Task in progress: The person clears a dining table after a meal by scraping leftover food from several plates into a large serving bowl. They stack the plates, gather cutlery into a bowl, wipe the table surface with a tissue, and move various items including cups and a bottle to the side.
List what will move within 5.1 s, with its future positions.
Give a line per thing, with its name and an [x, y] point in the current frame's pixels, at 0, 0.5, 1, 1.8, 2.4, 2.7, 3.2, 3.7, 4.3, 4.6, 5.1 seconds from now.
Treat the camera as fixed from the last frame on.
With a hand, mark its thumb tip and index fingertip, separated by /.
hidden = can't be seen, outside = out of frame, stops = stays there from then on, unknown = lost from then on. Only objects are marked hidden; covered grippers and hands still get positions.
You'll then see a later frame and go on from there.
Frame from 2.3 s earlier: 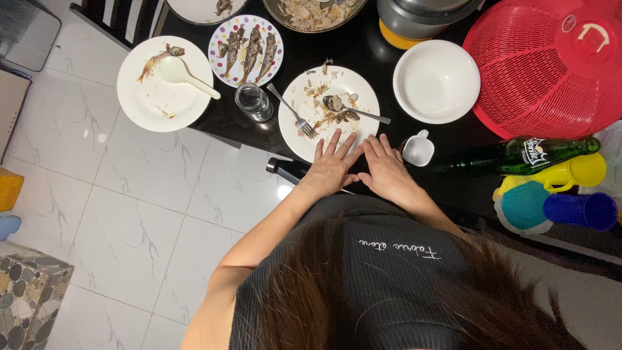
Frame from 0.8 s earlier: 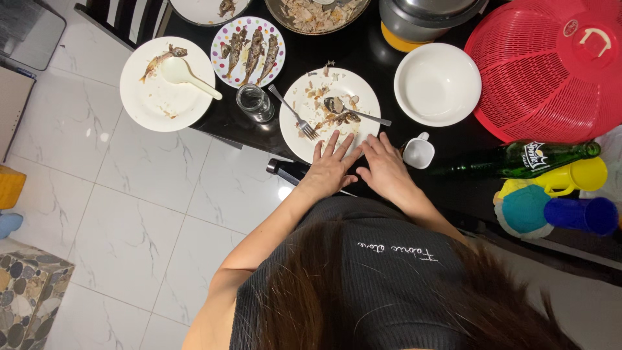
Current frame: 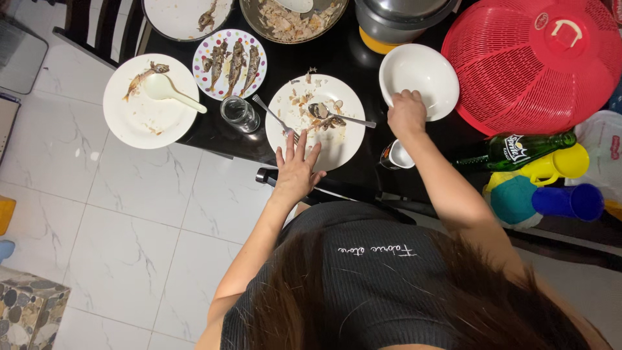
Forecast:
white bowl: [419, 83] [388, 72] [356, 120] [313, 80] [196, 38] [198, 51] [212, 56] [218, 58] [223, 59] [222, 57] [217, 53]
left hand: [324, 175]/[319, 144] [326, 164]/[315, 137] [309, 135]/[297, 130] [278, 156]/[281, 136] [186, 41]/[160, 42] [185, 55]/[178, 59] [203, 53]/[191, 64] [212, 55]/[203, 67] [215, 60]/[203, 66] [214, 59]/[200, 62] [215, 56]/[196, 57]
right hand: [392, 110]/[395, 102] [410, 90]/[408, 81] [406, 115]/[388, 108] [346, 87]/[344, 74] [245, 46]/[240, 42] [243, 70]/[245, 76] [254, 76]/[258, 84] [257, 78]/[262, 88] [259, 80]/[264, 89] [255, 75]/[259, 77] [234, 55]/[250, 56]

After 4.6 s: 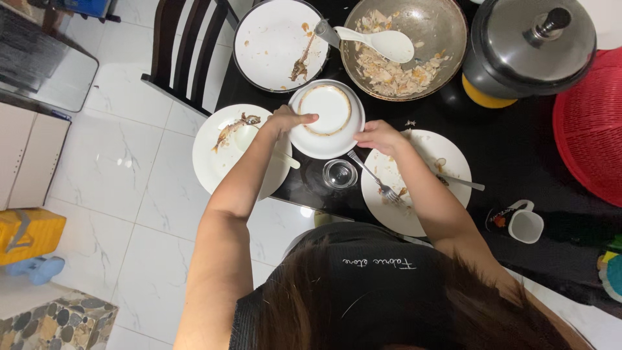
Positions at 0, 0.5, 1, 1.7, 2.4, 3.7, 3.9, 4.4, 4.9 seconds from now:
white bowl: [326, 118] [329, 119] [318, 107] [496, 122] [543, 154] [522, 153] [527, 158] stops
clear drinking glass: [339, 175] [339, 175] [339, 175] [339, 175] [339, 175] [339, 175] [339, 175] [341, 168] [328, 138]
metal fork: [376, 179] [376, 179] [376, 179] [376, 179] [376, 179] [376, 179] [377, 180] [380, 184] [409, 181]
left hand: [315, 119]/[291, 114] [322, 120]/[292, 113] [313, 111]/[279, 103] [503, 125]/[468, 98] [555, 150]/[501, 128] [525, 176]/[508, 136] [413, 187]/[407, 152] [356, 192]/[340, 160] [340, 156]/[327, 128]
right hand: [354, 132]/[353, 131] [347, 122]/[353, 115] [340, 111]/[343, 98] [530, 142]/[538, 128] [580, 167]/[576, 162] [556, 169]/[587, 161] [521, 163]/[530, 152] [361, 172]/[363, 152] [431, 163]/[433, 158]

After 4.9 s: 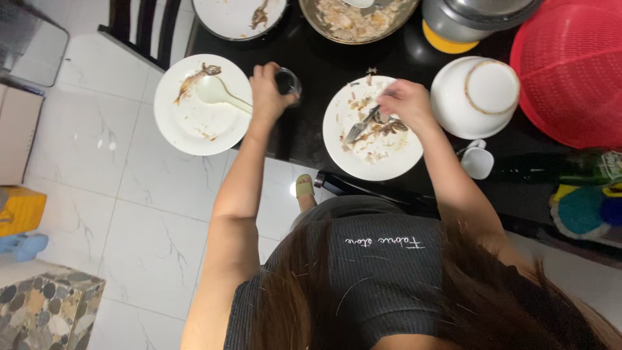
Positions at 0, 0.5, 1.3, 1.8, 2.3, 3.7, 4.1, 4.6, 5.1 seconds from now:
clear drinking glass: [287, 86] [281, 77] [272, 78] stops
white dinner plate: [375, 128] [375, 128] [376, 127] [368, 121] [342, 44] [309, 8] [299, 4] [299, 8] [295, 9]
metal fork: [363, 122] [386, 132] [403, 117] [405, 109] [384, 29] [359, 9] [366, 7] [366, 6] [358, 7]
metal spoon: [391, 117] [391, 117] [397, 118] [397, 107] [377, 39] [355, 13] [363, 13] [363, 11] [355, 11]
left hand: [294, 98]/[277, 67] [295, 90]/[273, 53] [346, 154]/[340, 145] [332, 151]/[335, 136] [317, 80]/[316, 62] [303, 46]/[291, 28] [301, 46]/[286, 26] [300, 47]/[286, 28] [297, 49]/[281, 29]
right hand: [380, 99]/[382, 95] [412, 146]/[418, 144] [432, 134]/[433, 130] [433, 131]/[432, 127] [408, 57]/[416, 58] [384, 38]/[389, 36] [391, 33]/[397, 34] [383, 31]/[387, 31] [383, 37]/[388, 38]

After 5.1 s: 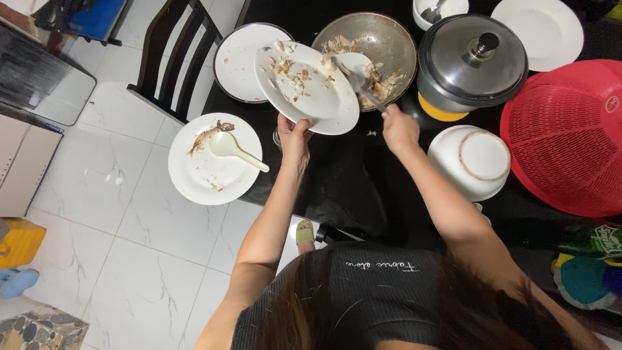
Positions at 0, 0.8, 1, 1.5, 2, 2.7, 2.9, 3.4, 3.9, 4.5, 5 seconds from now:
white dinner plate: [307, 88] [310, 92] [314, 98] [318, 102] [320, 101] [323, 104] [326, 101] stops
metal fork: [363, 87] [353, 87] [361, 80] [334, 96] [363, 79] [333, 91] [323, 94] [315, 67] [318, 85] [329, 92] [351, 89]
metal spoon: [360, 89] [350, 89] [358, 82] [329, 98] [359, 82] [328, 95] [320, 96] [311, 70] [315, 87] [326, 94] [347, 92]
left hand: [307, 121]/[294, 103] [306, 125]/[296, 109] [306, 130]/[298, 114] [310, 131]/[304, 115] [310, 130]/[305, 114] [315, 131]/[310, 114] [316, 128]/[312, 113] [318, 127]/[313, 112] [318, 123]/[315, 110] [315, 120]/[314, 107] [314, 119]/[313, 107]
right hand: [384, 112]/[388, 113] [374, 112]/[376, 112] [380, 103]/[386, 104] [360, 122]/[364, 122] [377, 101]/[381, 101] [354, 122]/[358, 120] [342, 118]/[346, 116] [337, 96]/[341, 94] [344, 108]/[348, 107] [352, 113]/[354, 110] [366, 109]/[365, 105]

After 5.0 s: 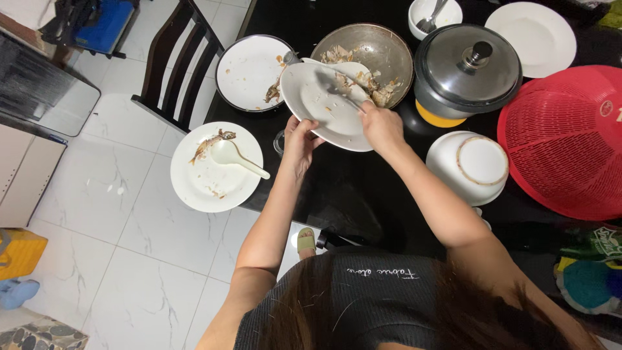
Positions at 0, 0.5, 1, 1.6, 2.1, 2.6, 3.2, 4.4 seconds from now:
white dinner plate: [328, 106] [325, 102] [321, 101] [319, 103] [319, 104] [324, 107] [313, 100] [303, 97]
metal fork: [350, 93] [339, 92] [363, 90] [350, 94] [345, 94] [371, 80] [376, 94] [364, 95]
metal spoon: [346, 96] [333, 98] [358, 93] [345, 97] [341, 96] [367, 83] [371, 95] [360, 98]
left hand: [313, 122]/[313, 111] [309, 119]/[309, 108] [304, 117]/[303, 105] [301, 122]/[299, 109] [302, 123]/[301, 110] [301, 128]/[302, 113] [296, 123]/[293, 110] [295, 124]/[286, 108]
right hand: [365, 112]/[364, 109] [362, 119]/[366, 118] [378, 111]/[382, 108] [374, 114]/[377, 112] [369, 112]/[371, 110] [383, 93]/[389, 95] [394, 112]/[397, 113] [380, 115]/[383, 112]

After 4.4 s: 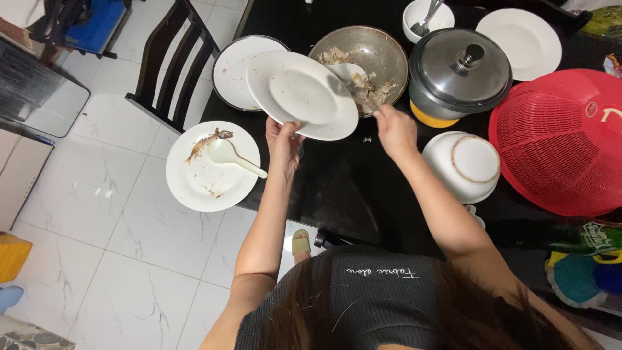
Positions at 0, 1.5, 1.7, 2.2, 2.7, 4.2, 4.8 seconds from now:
white dinner plate: [302, 95] [371, 198] [369, 197] [367, 192] stops
metal fork: [362, 94] [384, 203] [381, 203] [376, 200] [383, 205] stops
metal spoon: [358, 97] [387, 189] stops
left hand: [295, 122]/[286, 107] [346, 225]/[348, 211] [340, 220]/[342, 209] [338, 209]/[318, 191] [360, 213]/[362, 203] [214, 211]/[206, 201] [188, 184]/[193, 179]
right hand: [377, 114]/[380, 112] [401, 223]/[402, 206] [394, 228]/[397, 207] [388, 223]/[395, 203] [401, 201]/[403, 197] [355, 87]/[350, 76] [265, 155]/[279, 109]

